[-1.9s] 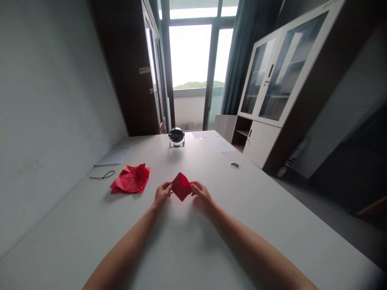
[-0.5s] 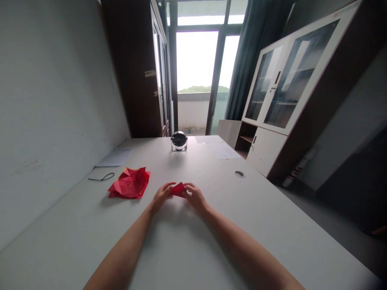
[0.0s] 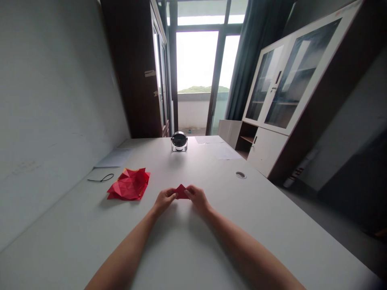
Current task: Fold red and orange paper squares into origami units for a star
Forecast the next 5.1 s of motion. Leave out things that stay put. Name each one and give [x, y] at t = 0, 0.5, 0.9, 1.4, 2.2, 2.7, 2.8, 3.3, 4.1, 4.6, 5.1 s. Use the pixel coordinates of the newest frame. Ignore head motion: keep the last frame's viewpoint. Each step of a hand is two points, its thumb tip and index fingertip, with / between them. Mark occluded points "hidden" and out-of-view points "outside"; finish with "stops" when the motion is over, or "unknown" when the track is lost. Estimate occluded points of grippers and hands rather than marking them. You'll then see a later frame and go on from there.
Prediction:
left hand: [179, 194]/[181, 192] [177, 190]/[179, 193] [177, 189]/[178, 191] [174, 187]/[176, 190] [178, 193]/[178, 190] [179, 192]/[176, 182] [178, 191]/[175, 181] [180, 194]/[181, 188] [179, 195]/[179, 188] [177, 191]/[177, 191] [179, 192]/[176, 188]

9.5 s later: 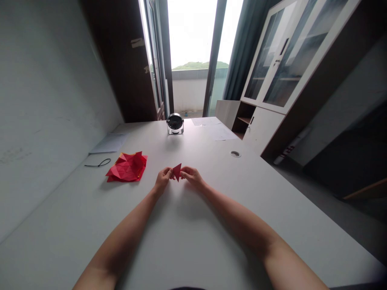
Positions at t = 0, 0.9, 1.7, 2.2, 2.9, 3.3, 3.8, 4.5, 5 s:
left hand: [173, 169]/[175, 173] [175, 170]/[178, 174] [175, 172]/[175, 172] [176, 172]/[176, 172] [174, 171]/[175, 171] [166, 167]/[166, 168] [168, 167]/[168, 168] [172, 169]/[173, 171] [171, 168]/[174, 170]

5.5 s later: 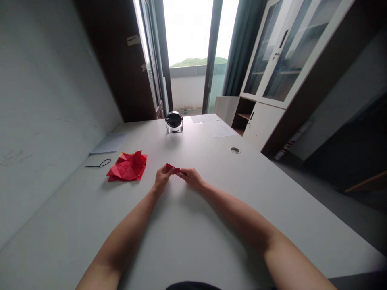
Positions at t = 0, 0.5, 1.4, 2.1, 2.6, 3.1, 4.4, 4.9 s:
red folded paper boat: [173, 169] [172, 168] [173, 170] [206, 151] [216, 151] stops
creased red paper square: [128, 167] [128, 167] [128, 167] [128, 167] [127, 166] [126, 165] [143, 159] [181, 165]
creased orange paper square: [122, 155] [122, 155] [122, 155] [122, 155] [122, 155] [122, 155] [133, 158] [137, 160]
left hand: [174, 169]/[174, 169] [170, 166]/[170, 167] [167, 165]/[168, 172] [157, 164]/[159, 165] [141, 168]/[131, 161] [134, 167]/[137, 166] [145, 168]/[148, 161] [170, 174]/[178, 171]
right hand: [177, 173]/[180, 178] [179, 173]/[181, 178] [180, 175]/[183, 178] [211, 155]/[211, 156] [225, 153]/[227, 150] [220, 153]/[218, 153] [196, 164]/[195, 165] [200, 160]/[198, 160]

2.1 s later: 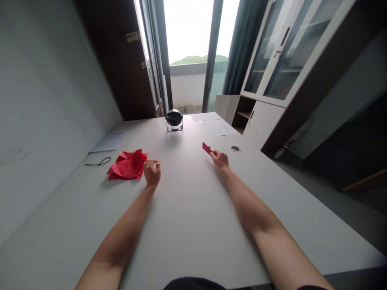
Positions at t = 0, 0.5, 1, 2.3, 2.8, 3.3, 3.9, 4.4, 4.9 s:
red folded paper boat: [207, 149] [216, 149] stops
creased red paper square: [129, 165] [128, 165] [126, 164] [144, 157] [181, 163] [178, 162] [179, 170] stops
creased orange paper square: [122, 155] [122, 155] [122, 155] [133, 157] [137, 158] stops
left hand: [158, 162]/[159, 163] [141, 166]/[131, 160] [135, 166]/[137, 165] [145, 167]/[148, 160] [171, 173]/[178, 170] [171, 171]/[173, 172] [172, 177]/[172, 163] [171, 174]/[171, 164] [167, 171]/[169, 168]
right hand: [211, 153]/[211, 155] [225, 151]/[227, 149] [220, 152]/[218, 151] [197, 162]/[195, 163] [200, 158]/[198, 158] [194, 159]/[192, 158] [188, 170]/[186, 165] [187, 174]/[185, 164] [189, 171]/[187, 166]

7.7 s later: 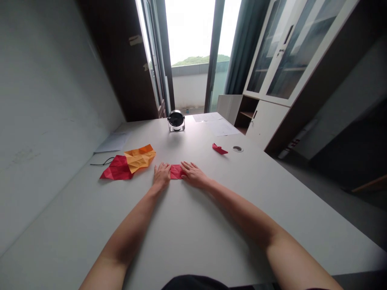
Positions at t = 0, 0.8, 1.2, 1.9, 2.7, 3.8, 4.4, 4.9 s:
creased red paper square: [177, 172] [179, 170] [180, 170] [180, 167] [185, 168] [183, 170] [186, 172] [187, 173]
right hand: [182, 176]/[180, 166] [183, 175]/[182, 165] [187, 170]/[188, 160] [182, 177]/[179, 168] [184, 172]/[182, 164] [185, 171]/[185, 164] [190, 169]/[189, 161] [191, 167]/[190, 161]

